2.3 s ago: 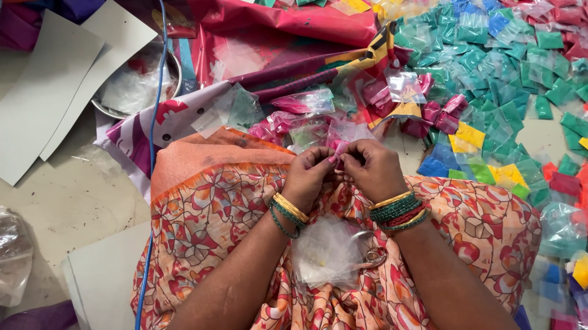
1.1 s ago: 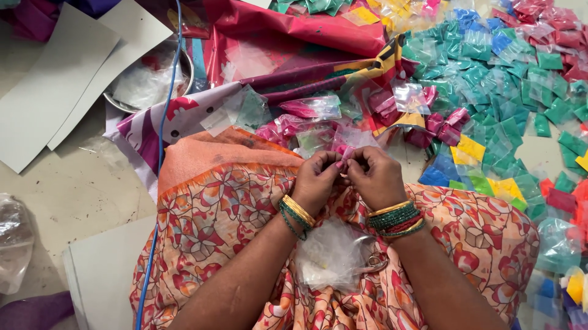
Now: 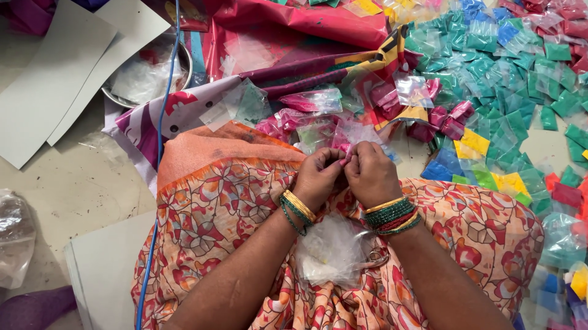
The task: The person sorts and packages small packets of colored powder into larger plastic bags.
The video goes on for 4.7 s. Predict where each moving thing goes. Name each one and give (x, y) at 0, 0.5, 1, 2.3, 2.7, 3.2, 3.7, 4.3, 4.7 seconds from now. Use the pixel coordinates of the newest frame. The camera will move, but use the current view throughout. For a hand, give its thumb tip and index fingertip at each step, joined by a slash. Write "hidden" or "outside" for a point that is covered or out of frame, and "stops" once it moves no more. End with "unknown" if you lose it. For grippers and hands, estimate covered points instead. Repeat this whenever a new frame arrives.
left hand: (344, 160)/(347, 157) (341, 159)/(344, 156) (341, 161)/(343, 159) (337, 154)/(335, 145) (337, 155)/(337, 156) (332, 146)/(335, 148) (335, 150)/(337, 152) (341, 156)/(342, 157) (334, 152)/(336, 153)
right hand: (352, 156)/(356, 151) (353, 156)/(353, 155) (354, 160)/(350, 159) (349, 154)/(350, 144) (352, 152)/(360, 139) (347, 155)/(348, 149) (344, 156)/(349, 154) (348, 160)/(354, 155) (351, 150)/(355, 134)

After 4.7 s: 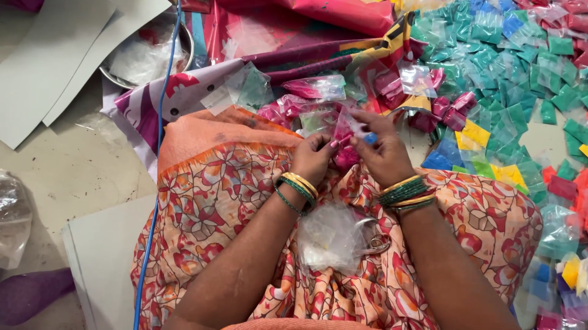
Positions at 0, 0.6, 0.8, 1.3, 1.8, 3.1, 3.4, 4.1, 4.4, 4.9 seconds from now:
small clear packet of magenta powder: (345, 134) (340, 150) (339, 144) (341, 140) (336, 138) (342, 134) (342, 137) (341, 141) (343, 143) (347, 140)
left hand: (335, 142)/(336, 143) (340, 149)/(340, 136) (339, 148)/(335, 123) (333, 148)/(344, 123) (333, 146)/(326, 115) (337, 143)/(333, 137) (335, 146)/(332, 141) (333, 146)/(340, 136) (337, 150)/(337, 140) (340, 152)/(341, 144)
right hand: (352, 140)/(356, 123) (352, 143)/(347, 136) (354, 141)/(349, 134) (347, 150)/(348, 145) (347, 151)/(351, 147) (350, 151)/(351, 143) (345, 154)/(348, 149) (344, 157)/(343, 158) (349, 162)/(358, 163) (358, 149)/(367, 147)

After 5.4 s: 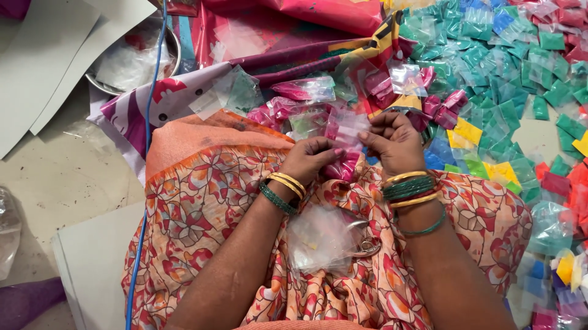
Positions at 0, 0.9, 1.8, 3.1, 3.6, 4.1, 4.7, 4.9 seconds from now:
small clear packet of magenta powder: (347, 133) (338, 131) (330, 136) (350, 147) (371, 143) (370, 164) hidden hidden
left hand: (339, 152)/(343, 151) (334, 140)/(336, 139) (321, 137)/(321, 135) (343, 152)/(336, 142) (352, 216)/(341, 215) (355, 199)/(353, 191) (339, 168)/(343, 160) (338, 166)/(343, 161)
right hand: (363, 136)/(374, 121) (342, 146)/(348, 143) (364, 129)/(368, 125) (359, 148)/(370, 142) (388, 129)/(388, 125) (374, 157)/(379, 150) (361, 144)/(370, 131) (359, 145)/(366, 132)

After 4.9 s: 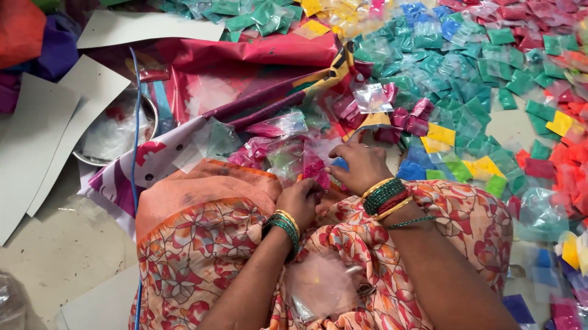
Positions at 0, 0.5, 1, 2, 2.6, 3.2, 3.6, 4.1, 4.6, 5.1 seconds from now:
bunch of orange powder packets: hidden hidden outside (587, 183) (538, 141) (464, 77) outside (176, 25) stops
left hand: (314, 193)/(319, 187) (316, 184)/(306, 201) (371, 221)/(367, 195) (518, 264)/(528, 233) (503, 273)/(514, 242) (253, 148)/(254, 148) (274, 152)/(270, 149) (279, 151)/(273, 149) (258, 156)/(257, 156) (255, 159)/(250, 161)
right hand: (328, 170)/(333, 156) (331, 169)/(334, 158) (503, 264)/(509, 236) (576, 214)/(583, 197) unknown

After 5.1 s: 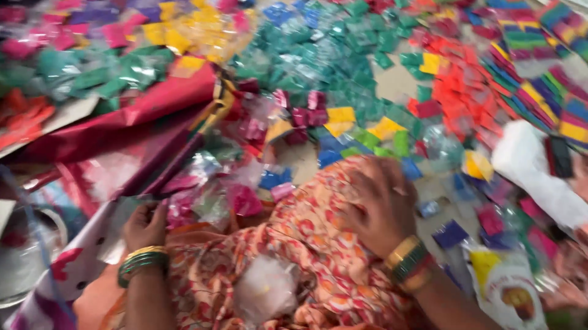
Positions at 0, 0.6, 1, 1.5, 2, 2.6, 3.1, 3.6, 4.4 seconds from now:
small clear packet of magenta powder: (283, 192) (276, 194) (272, 196) (267, 198) (271, 197) (276, 196) (269, 190) (265, 191) (262, 196)
bright pink powder packet: (490, 220) (490, 220) (490, 220) (516, 190) (540, 161) (68, 25) hidden hidden hidden
left hand: (161, 205)/(160, 208) (192, 211)/(190, 207) (266, 206)/(256, 193) (255, 203)/(251, 203) (264, 199)/(262, 199) (279, 191)/(273, 199) (272, 193)/(269, 189) (267, 201)/(263, 201) (268, 201)/(258, 202)
right hand: (345, 205)/(350, 179) (276, 183)/(272, 180) (260, 185)/(256, 180) (487, 177)/(508, 166) (532, 164)/(534, 165) outside/(90, 7) (266, 177)/(268, 170) (258, 187)/(269, 180) (262, 194)/(260, 188)

